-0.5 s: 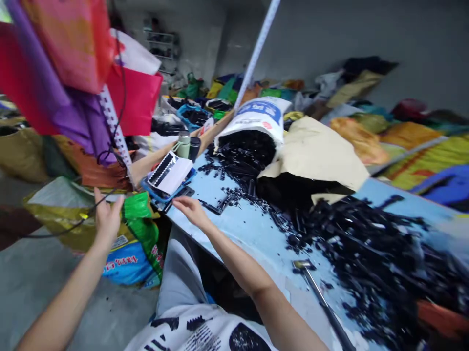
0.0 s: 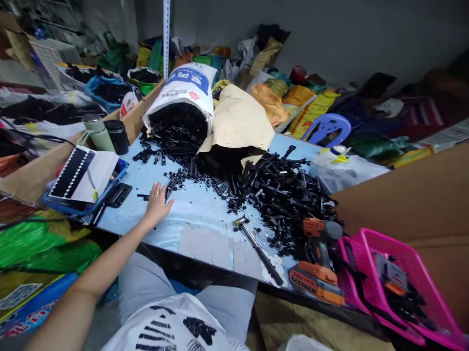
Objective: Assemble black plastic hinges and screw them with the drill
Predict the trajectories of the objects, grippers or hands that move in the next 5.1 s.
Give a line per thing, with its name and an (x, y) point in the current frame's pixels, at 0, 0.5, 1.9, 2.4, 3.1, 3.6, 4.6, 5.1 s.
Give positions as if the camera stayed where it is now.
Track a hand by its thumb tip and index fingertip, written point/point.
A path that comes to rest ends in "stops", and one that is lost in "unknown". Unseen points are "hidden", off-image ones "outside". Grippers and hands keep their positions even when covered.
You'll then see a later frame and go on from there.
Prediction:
black plastic hinge body: hidden hidden (201, 243) (211, 225) (215, 248) (219, 244) (218, 245) (205, 247)
slim black plastic strip: (166, 195) (182, 185) (175, 220) (190, 231) (204, 238) hidden hidden hidden
left hand: (171, 200)/(165, 187) (175, 192)/(175, 192) (181, 225)/(180, 223) (195, 242)/(195, 225) (205, 244)/(209, 236) (210, 250)/(214, 237) (210, 247)/(218, 237) (196, 237)/(200, 225)

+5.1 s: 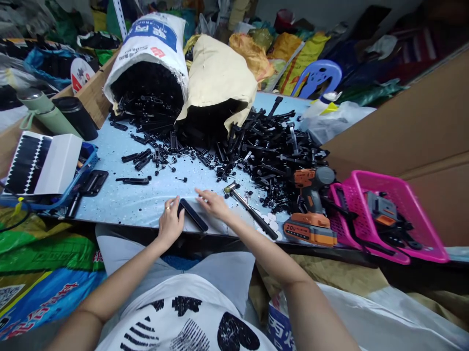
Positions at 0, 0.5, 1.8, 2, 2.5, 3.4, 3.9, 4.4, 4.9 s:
black plastic hinge body: (193, 215) (189, 211) (181, 204) (177, 203) (184, 208) (184, 209) (182, 206) stops
long black plastic hinge arm: hidden (245, 173) (226, 191) (211, 222) (220, 221) (224, 216) (215, 206) (210, 201) (211, 203)
left hand: (183, 207)/(186, 195) (183, 211)/(189, 204) (188, 206)/(190, 201) (183, 204)/(184, 200) (198, 214)/(199, 205) (201, 223)/(198, 203) (186, 198)/(184, 199) (179, 199)/(181, 196) (190, 205)/(191, 193)
right hand: (201, 193)/(197, 183) (232, 170)/(235, 172) (220, 208)/(214, 196) (212, 224)/(206, 216) (214, 227)/(219, 222) (212, 219)/(217, 214) (209, 211)/(215, 212) (209, 206)/(214, 208) (209, 207)/(214, 208)

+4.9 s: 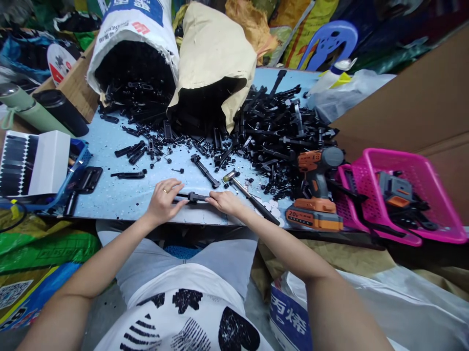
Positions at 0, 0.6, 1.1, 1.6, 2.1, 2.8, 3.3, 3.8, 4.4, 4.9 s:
small hammer with black handle: (250, 196) (247, 191) (220, 213) (254, 204) stops
black plastic hinge body: (179, 197) (180, 198) (180, 200) (179, 206) (190, 204) (191, 204) (191, 202) (191, 204) (197, 207) (194, 282)
long black plastic hinge arm: (201, 198) (208, 201) (207, 200) (207, 213) (220, 209) (206, 215) (206, 215) (206, 215) (210, 213) (212, 276)
left hand: (186, 200)/(186, 187) (227, 229)/(226, 201) (228, 233)/(226, 203) (190, 212)/(186, 204) (199, 199)/(197, 186) (173, 196)/(172, 198) (179, 197)/(176, 193) (185, 216)/(180, 219) (200, 214)/(197, 201) (183, 252)/(185, 252)
right hand: (206, 199)/(213, 200) (252, 197)/(254, 202) (227, 219)/(230, 224) (213, 213)/(216, 202) (219, 211)/(224, 207) (221, 189)/(218, 185) (213, 201)/(211, 205) (180, 214)/(174, 200) (216, 216)/(230, 212) (229, 292)/(228, 253)

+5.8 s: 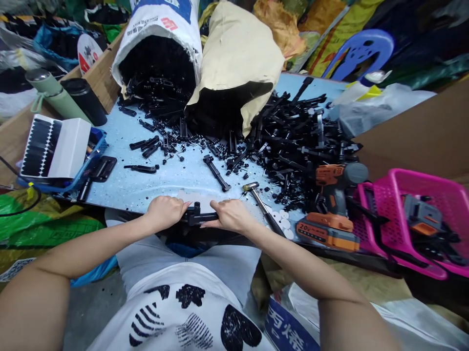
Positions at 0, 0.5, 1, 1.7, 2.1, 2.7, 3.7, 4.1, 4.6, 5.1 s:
small hammer with black handle: (264, 209) (262, 207) (222, 212) (284, 215) stops
black plastic hinge body: (189, 214) (194, 196) (190, 202) (195, 238) (204, 286) (200, 176) stops
long black plastic hinge arm: (207, 217) (213, 199) (209, 208) (213, 244) (212, 288) hidden hidden hidden hidden hidden
black plastic hinge body: hidden hidden hidden hidden hidden hidden (232, 164) (203, 205) (203, 202) (205, 196)
slim black plastic strip: hidden hidden hidden hidden hidden hidden hidden (203, 142) (188, 198) hidden
left hand: (189, 205)/(176, 207) (189, 193)/(180, 193) (183, 201)/(192, 193) (183, 228)/(180, 224) (194, 281)/(209, 247) (190, 155)/(183, 148) (220, 149)/(213, 146) (203, 145)/(200, 143) (193, 198)/(194, 186) (197, 198)/(199, 183)
right hand: (202, 224)/(217, 212) (261, 208)/(269, 208) (230, 215)/(231, 222) (225, 241)/(229, 233) (200, 238)/(184, 221) (216, 144)/(219, 145) (231, 163)/(232, 153) (202, 214)/(201, 202) (203, 197)/(200, 183) (202, 203)/(203, 183)

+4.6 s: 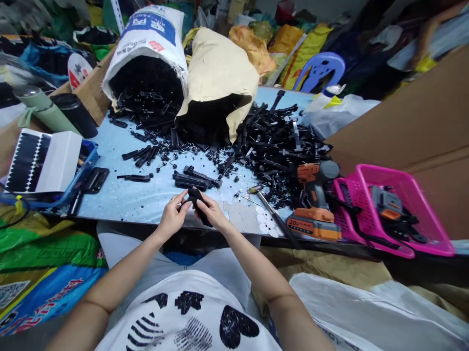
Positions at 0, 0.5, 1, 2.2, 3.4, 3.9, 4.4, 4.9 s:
black plastic hinge body: (199, 205) (201, 199) (196, 199) (205, 210) (192, 207) (191, 210) (195, 209) (200, 207)
long black plastic hinge arm: hidden hidden hidden (248, 133) (214, 221) (215, 219) (219, 214) (236, 220)
left hand: (190, 202)/(189, 191) (193, 201)/(194, 187) (190, 201)/(192, 188) (194, 207)/(204, 203) (208, 214)/(209, 206) (211, 225)/(207, 208) (220, 217)/(217, 204) (229, 190)/(229, 189)
right hand: (199, 200)/(195, 187) (198, 206)/(198, 187) (195, 209)/(198, 188) (242, 142)/(247, 132) (219, 226)/(223, 221) (219, 222)/(222, 218) (222, 218)/(226, 214) (245, 183)/(240, 179)

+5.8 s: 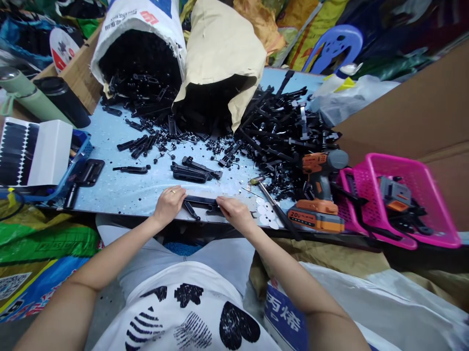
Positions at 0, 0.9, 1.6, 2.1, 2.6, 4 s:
black plastic hinge body: (199, 202) (216, 275) (197, 180) (192, 176) stops
long black plastic hinge arm: (224, 212) (241, 280) hidden hidden hidden hidden
black plastic hinge body: hidden hidden (205, 138) (222, 172) (223, 203) (209, 200)
slim black plastic strip: (133, 170) (133, 170) (133, 170) (144, 181) (152, 189) (197, 194)
left hand: (186, 196)/(189, 194) (203, 255)/(202, 254) (206, 189)/(204, 176) (140, 173)/(142, 169) (154, 191)/(155, 186) (197, 196)/(201, 185)
right hand: (222, 205)/(215, 201) (250, 275)/(242, 262) (209, 137)/(218, 132) (226, 179)/(223, 169) (226, 191)/(235, 183) (201, 198)/(197, 181)

